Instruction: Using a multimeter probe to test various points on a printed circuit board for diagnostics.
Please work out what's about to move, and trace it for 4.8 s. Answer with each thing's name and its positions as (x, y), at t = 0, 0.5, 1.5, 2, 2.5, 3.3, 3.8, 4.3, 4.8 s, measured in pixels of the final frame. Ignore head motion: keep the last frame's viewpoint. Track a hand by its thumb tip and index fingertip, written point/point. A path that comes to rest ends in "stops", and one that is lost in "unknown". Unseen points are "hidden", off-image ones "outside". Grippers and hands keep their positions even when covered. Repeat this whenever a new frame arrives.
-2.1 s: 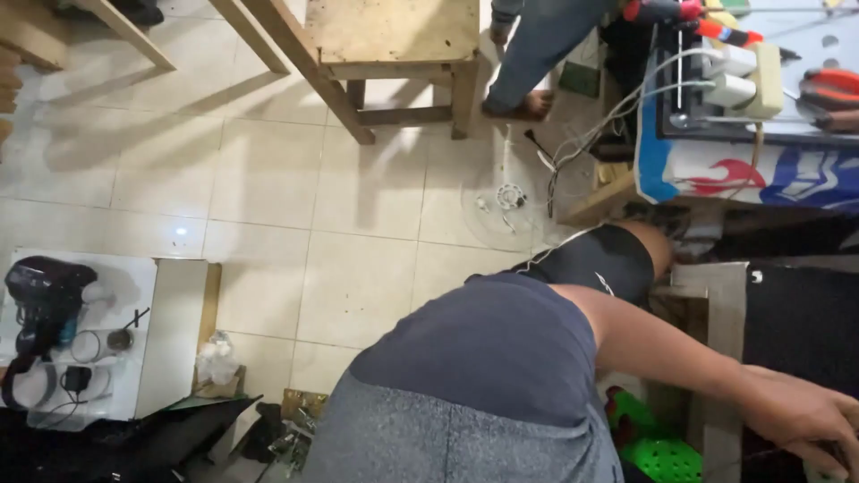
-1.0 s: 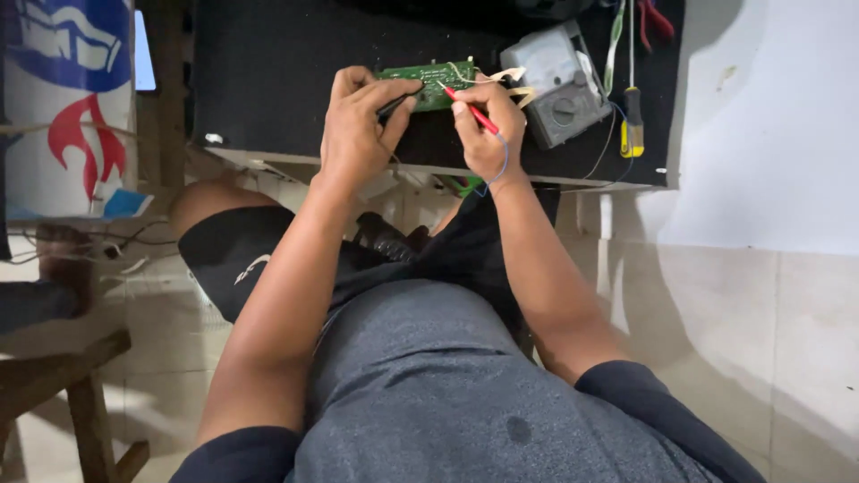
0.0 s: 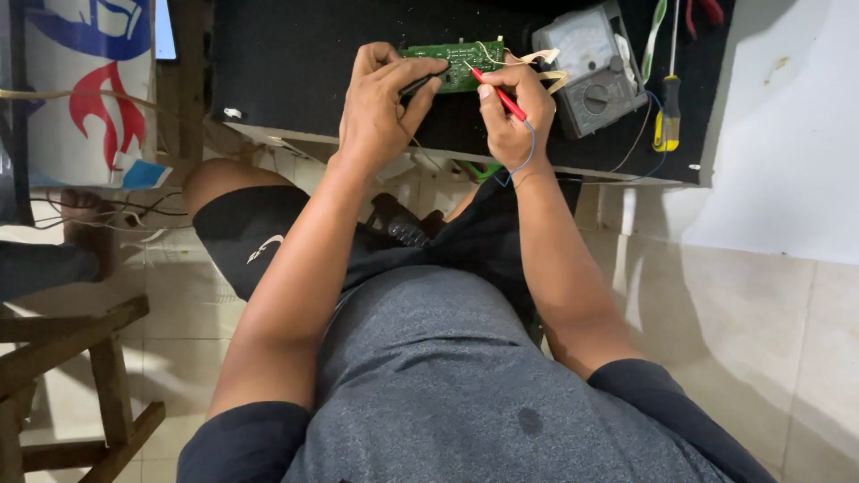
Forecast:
red multimeter probe: (505, 99) (516, 118) stops
black multimeter probe: (415, 86) (431, 95) stops
green circuit board: (452, 67) (469, 82) stops
left hand: (436, 81)/(440, 61) (452, 95)/(459, 76) stops
right hand: (488, 86)/(486, 82) (501, 102)/(499, 98) (507, 102)/(506, 98) stops

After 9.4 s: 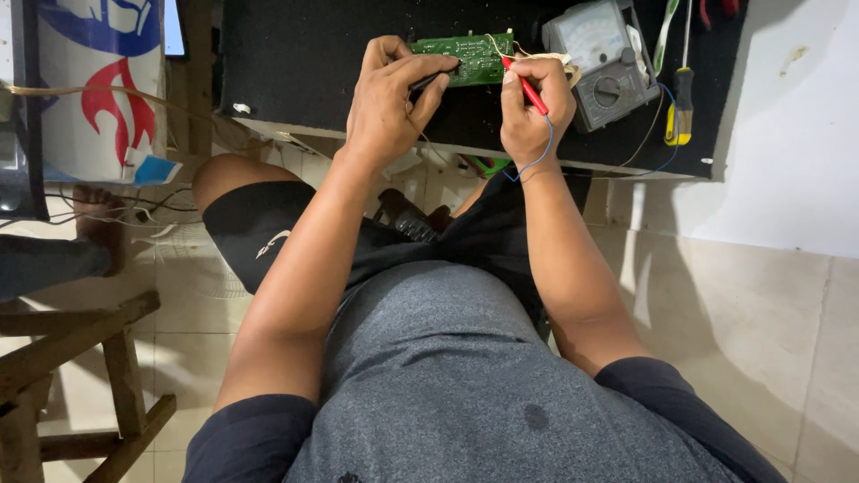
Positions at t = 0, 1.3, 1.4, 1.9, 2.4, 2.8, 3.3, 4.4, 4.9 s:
right hand: (515, 72)/(515, 71) (515, 73)/(514, 71) (515, 72)/(515, 71) (516, 73)/(516, 71) (498, 77)/(497, 72) (496, 73)/(495, 68) (496, 80)/(495, 75) (502, 72)/(501, 68) (502, 75)/(501, 70)

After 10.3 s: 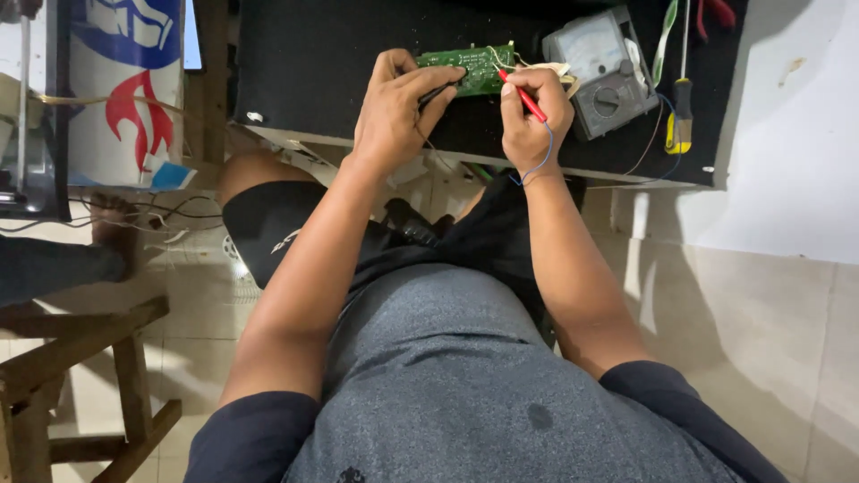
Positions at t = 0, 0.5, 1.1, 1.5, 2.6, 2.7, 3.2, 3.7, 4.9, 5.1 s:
left hand: (455, 89)/(458, 67) (453, 93)/(459, 70) (452, 90)/(458, 68) (457, 96)/(462, 73) (468, 105)/(473, 78) (468, 102)/(475, 74) (467, 102)/(473, 77) (464, 99)/(468, 73) stops

